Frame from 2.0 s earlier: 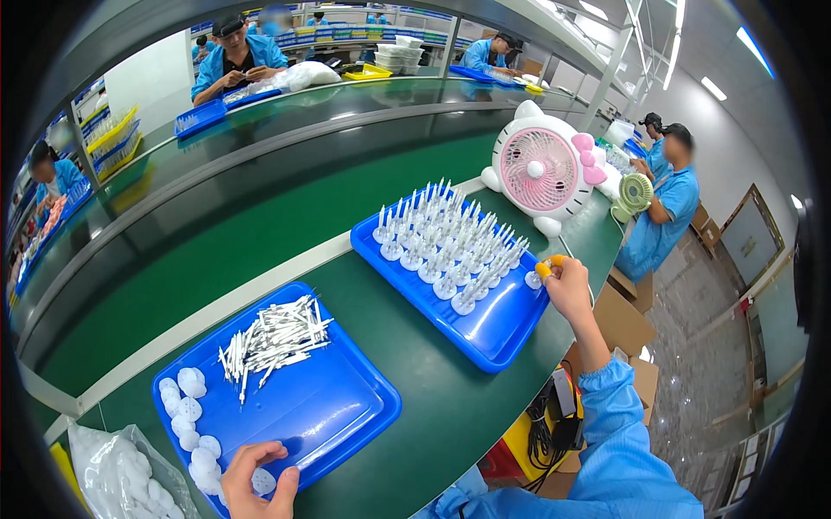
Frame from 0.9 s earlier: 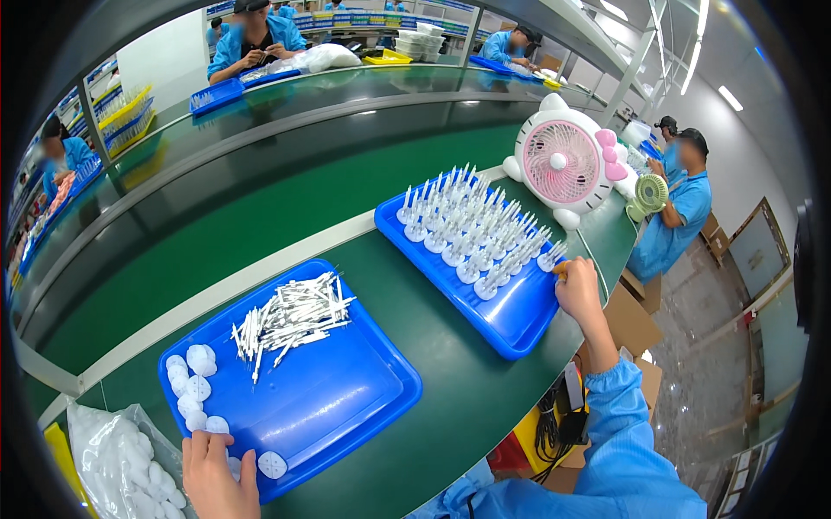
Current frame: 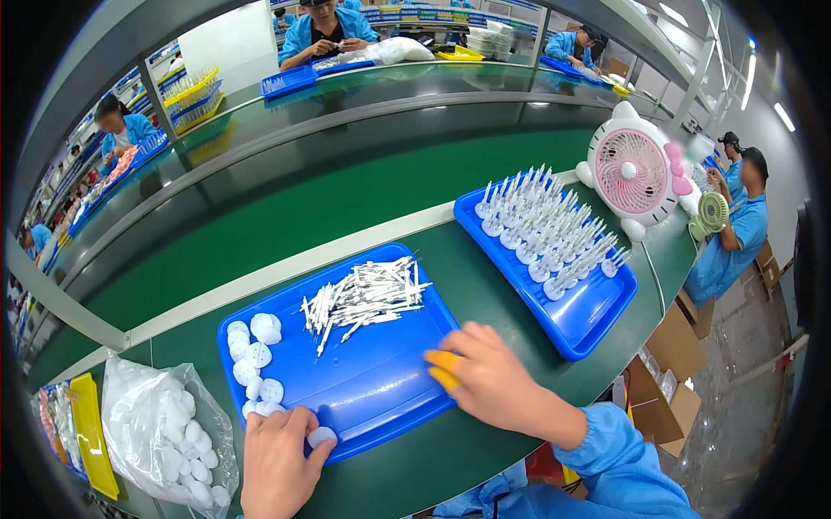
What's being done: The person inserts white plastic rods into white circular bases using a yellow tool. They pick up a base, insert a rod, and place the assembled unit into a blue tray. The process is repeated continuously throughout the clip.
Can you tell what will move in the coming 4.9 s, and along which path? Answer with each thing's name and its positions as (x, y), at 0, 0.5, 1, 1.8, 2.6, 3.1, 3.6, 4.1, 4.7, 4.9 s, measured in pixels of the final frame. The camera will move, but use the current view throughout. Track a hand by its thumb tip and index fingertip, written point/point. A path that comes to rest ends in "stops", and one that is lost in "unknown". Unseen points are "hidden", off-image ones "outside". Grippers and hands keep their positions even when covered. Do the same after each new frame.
white round perforated base: (322, 439) (304, 406) (319, 405) (321, 406) (321, 406) (320, 407) (330, 406) (337, 407) (310, 394) (307, 395)
thin white rod: hidden hidden (330, 417) (334, 415) (333, 418) (333, 419) (351, 413) (353, 412) (344, 406) (339, 409)
thin white rod: hidden (333, 343) (333, 343) (333, 343) (333, 343) (333, 343) (333, 343) (333, 343) (333, 343) (332, 360)
left hand: (331, 447)/(315, 434) (299, 406)/(294, 393) (313, 408)/(310, 399) (315, 409)/(313, 397) (314, 409)/(312, 398) (321, 413)/(313, 400) (337, 414)/(332, 400) (348, 419)/(337, 411) (319, 405)/(310, 393) (316, 405)/(310, 393)
right hand: (437, 377)/(428, 359) (370, 369)/(365, 358) (374, 436)/(342, 414) (377, 434)/(345, 414) (376, 436)/(346, 418) (372, 437)/(343, 417) (386, 430)/(355, 409) (386, 429)/(358, 408) (370, 387)/(356, 379) (360, 361)/(350, 352)

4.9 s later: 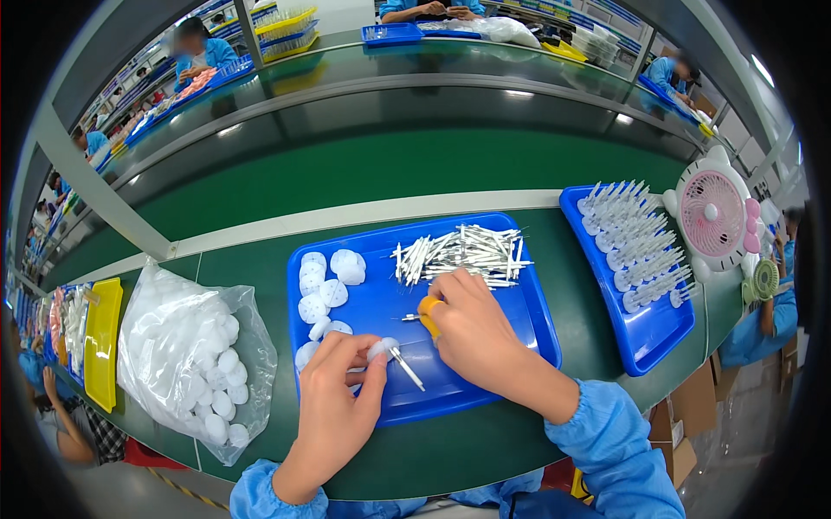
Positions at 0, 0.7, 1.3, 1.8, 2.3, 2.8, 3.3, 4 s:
white round perforated base: (383, 349) (405, 365) (411, 372) (397, 359) (403, 364) stops
thin white rod: (408, 370) hidden hidden (421, 386) (423, 396) hidden hidden (422, 402)
thin white rod: (414, 317) (424, 365) (420, 375) (427, 381) (431, 392) hidden hidden (433, 395)
thin white rod: (451, 290) (451, 290) (451, 290) (440, 295) (420, 370) (421, 370) (419, 375) (440, 391)
left hand: (384, 361)/(381, 347) (407, 377)/(396, 366) (407, 389)/(404, 374) (395, 369)/(394, 355) (403, 373)/(397, 361) (408, 378)/(399, 369) (409, 384)/(404, 371) (403, 374)/(401, 365)
right hand: (438, 325)/(430, 313) (452, 389)/(428, 360) (445, 400)/(424, 376) (456, 311)/(452, 299) (463, 399)/(431, 379) (453, 398)/(425, 371) (443, 398)/(425, 375) (463, 402)/(432, 366)

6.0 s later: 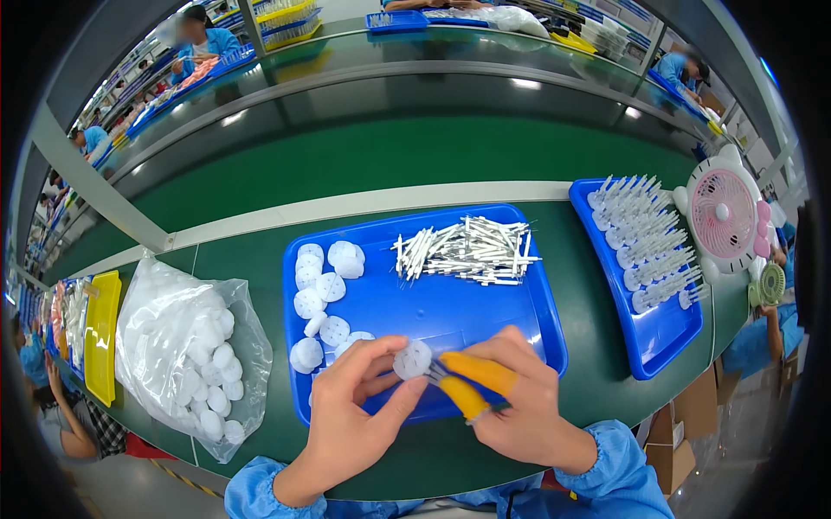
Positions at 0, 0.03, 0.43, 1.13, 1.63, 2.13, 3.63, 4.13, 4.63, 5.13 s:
white round perforated base: (413, 359) (412, 362) (414, 364) (419, 371) (424, 374) (429, 380) (427, 374) (435, 382) (540, 374) (686, 318)
left hand: (420, 381)/(406, 342) (422, 382)/(407, 340) (425, 390)/(406, 339) (421, 396)/(409, 342) (422, 397)/(411, 342) (438, 401)/(424, 348) (433, 401)/(417, 343) (435, 414)/(420, 351) (418, 401)/(413, 356) (412, 403)/(419, 368)
right hand: (463, 401)/(437, 365) (466, 402)/(439, 364) (474, 409)/(445, 375) (471, 410)/(439, 373) (477, 401)/(452, 370) (469, 409)/(437, 377) (472, 416)/(442, 392) (471, 392)/(460, 362) (561, 381)/(566, 359) (694, 313)/(694, 305)

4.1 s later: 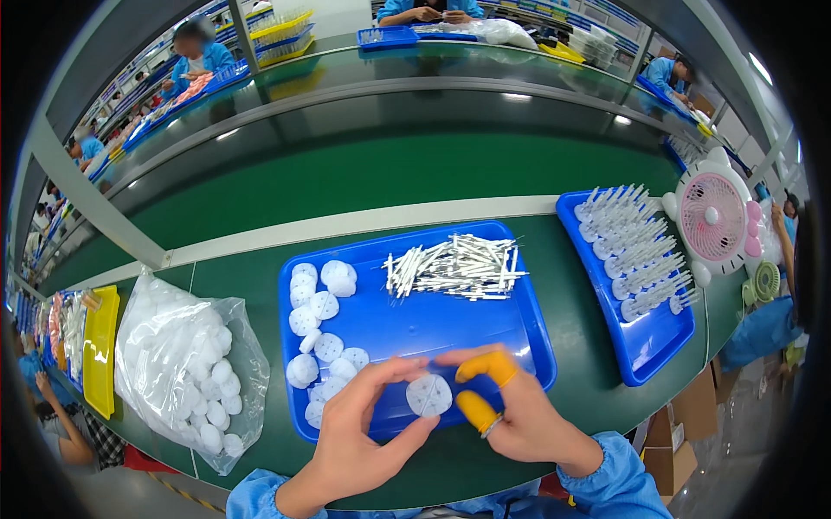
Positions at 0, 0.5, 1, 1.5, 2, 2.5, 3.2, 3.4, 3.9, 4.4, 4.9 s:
white round perforated base: (428, 394) (531, 385) (679, 323) stops
white round perforated base: hidden hidden hidden hidden hidden (348, 377) (391, 372) (408, 381) (405, 380) (409, 387) (399, 374)
thin white rod: hidden hidden hidden hidden hidden (489, 325) (452, 378) (427, 390) (428, 385) (420, 393) (422, 396)
thin white rod: hidden hidden hidden hidden hidden hidden (494, 306) (494, 306) (494, 306) (494, 306) (477, 315)
left hand: (429, 425)/(413, 365) (412, 413)/(407, 370) (407, 415)/(413, 381) (409, 414)/(414, 384) (347, 367)/(333, 335) (358, 389)/(346, 367) (388, 381)/(389, 364) (402, 391)/(404, 374) (407, 391)/(403, 373) (410, 398)/(404, 387) (398, 384)/(394, 373)
right hand: (464, 404)/(452, 375) (552, 391)/(556, 370) (687, 319)/(687, 310) (700, 316)/(705, 305) (516, 317)/(507, 293) (507, 346)/(497, 327) (468, 388)/(457, 372) (452, 416)/(430, 384) (461, 415)/(437, 380) (445, 416)/(428, 394) (497, 336)/(488, 321)

